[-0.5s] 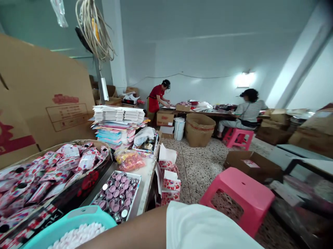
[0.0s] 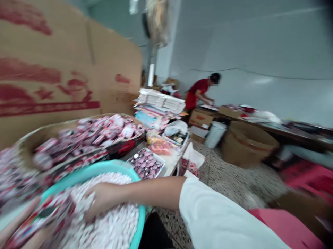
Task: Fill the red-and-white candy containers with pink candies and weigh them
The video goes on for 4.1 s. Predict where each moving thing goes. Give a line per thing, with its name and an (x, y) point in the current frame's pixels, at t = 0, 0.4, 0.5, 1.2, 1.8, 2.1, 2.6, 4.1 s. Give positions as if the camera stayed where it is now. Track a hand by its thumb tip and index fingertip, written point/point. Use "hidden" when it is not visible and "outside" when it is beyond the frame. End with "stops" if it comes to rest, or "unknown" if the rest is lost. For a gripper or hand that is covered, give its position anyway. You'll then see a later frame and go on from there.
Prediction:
red-and-white candy container: hidden (56, 228) (59, 229) (65, 227) (61, 231) (61, 231) (59, 232) (61, 228)
handful of pink candies: (83, 201) (92, 180) (88, 174) (64, 196) (62, 199) (58, 202) (61, 210) (48, 220)
right hand: (85, 231)/(82, 213) (81, 192)/(86, 185) (73, 182)/(82, 173) (46, 195)/(64, 180) (47, 194)/(65, 181) (45, 196)/(63, 186) (49, 194)/(63, 189) (47, 201)/(44, 218)

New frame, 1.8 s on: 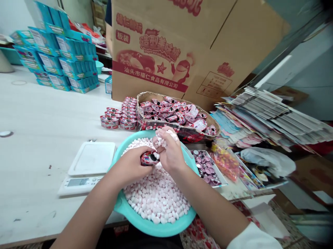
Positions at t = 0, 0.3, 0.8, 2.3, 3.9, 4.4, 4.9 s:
red-and-white candy container: (149, 158) (149, 158) (148, 158) (150, 156) (94, 149) stops
handful of pink candies: (161, 140) (161, 141) (160, 147) (162, 147) hidden hidden hidden
right hand: (159, 131)/(165, 130) (160, 132)/(165, 132) (160, 132)/(164, 134) (167, 135)/(159, 144) (171, 120)/(167, 121) (157, 120)/(159, 118) (174, 117)/(171, 106)

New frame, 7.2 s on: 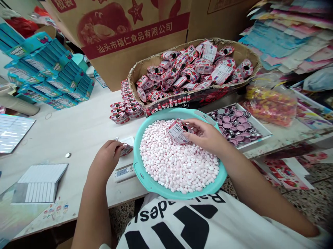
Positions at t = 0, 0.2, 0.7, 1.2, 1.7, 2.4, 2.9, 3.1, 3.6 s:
red-and-white candy container: (125, 149) (125, 149) (115, 149) (115, 149) (113, 131) (119, 121) (121, 116) (120, 113) (119, 103)
left hand: (122, 146)/(123, 146) (125, 145)/(126, 145) (178, 164)/(175, 166) (135, 153)/(128, 136) (113, 136)/(110, 129) (123, 124)/(118, 116) (127, 122)/(120, 108) (127, 118)/(119, 105) (125, 110)/(118, 97)

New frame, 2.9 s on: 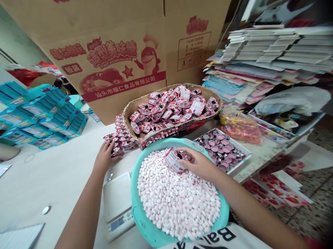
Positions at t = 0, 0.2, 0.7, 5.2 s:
red-and-white candy container: (116, 150) (115, 147) (113, 137) hidden
left hand: (121, 155)/(114, 142) (121, 152)/(113, 139) (119, 143)/(112, 131) unknown
right hand: (179, 160)/(176, 151) (179, 160)/(175, 151) (178, 158)/(176, 151) (173, 162)/(174, 157)

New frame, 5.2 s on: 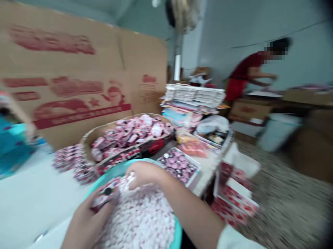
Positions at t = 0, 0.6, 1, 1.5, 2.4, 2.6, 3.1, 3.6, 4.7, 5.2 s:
red-and-white candy container: hidden (113, 202) (110, 201) (111, 202) (103, 199) (97, 198) (101, 199) (102, 196) (100, 193) (96, 195)
handful of pink candies: (127, 182) (113, 176) (111, 176) (109, 177) hidden hidden hidden hidden hidden hidden
right hand: (125, 184)/(127, 178) (97, 186)/(104, 180) (95, 185)/(103, 180) (92, 183)/(100, 179) (110, 173)/(111, 176) (110, 178)/(109, 179) (108, 188)/(106, 194) (115, 175)/(107, 176) (120, 170)/(111, 171) (127, 234)/(115, 207)

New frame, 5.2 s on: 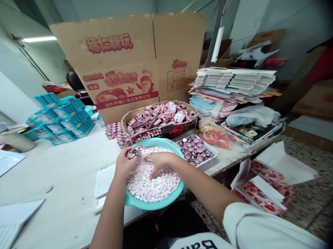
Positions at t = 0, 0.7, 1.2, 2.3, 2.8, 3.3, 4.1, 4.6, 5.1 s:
red-and-white candy container: (134, 152) (140, 155) (140, 156) (138, 157) (139, 157) (99, 166) (107, 173) stops
handful of pink candies: hidden (154, 153) (153, 155) (144, 147) (148, 147) hidden hidden hidden hidden
left hand: (136, 156)/(134, 149) (138, 158)/(139, 149) (139, 158)/(139, 150) (140, 158)/(140, 151) (142, 158)/(141, 151) (101, 166)/(97, 161) (106, 172)/(107, 166) (105, 170)/(107, 166) (56, 202)/(60, 199)
right hand: (151, 178)/(144, 163) (152, 157)/(149, 155) (150, 157)/(147, 157) (138, 148)/(136, 146) (143, 146)/(140, 146) (143, 152)/(141, 153) (145, 166)/(141, 161) stops

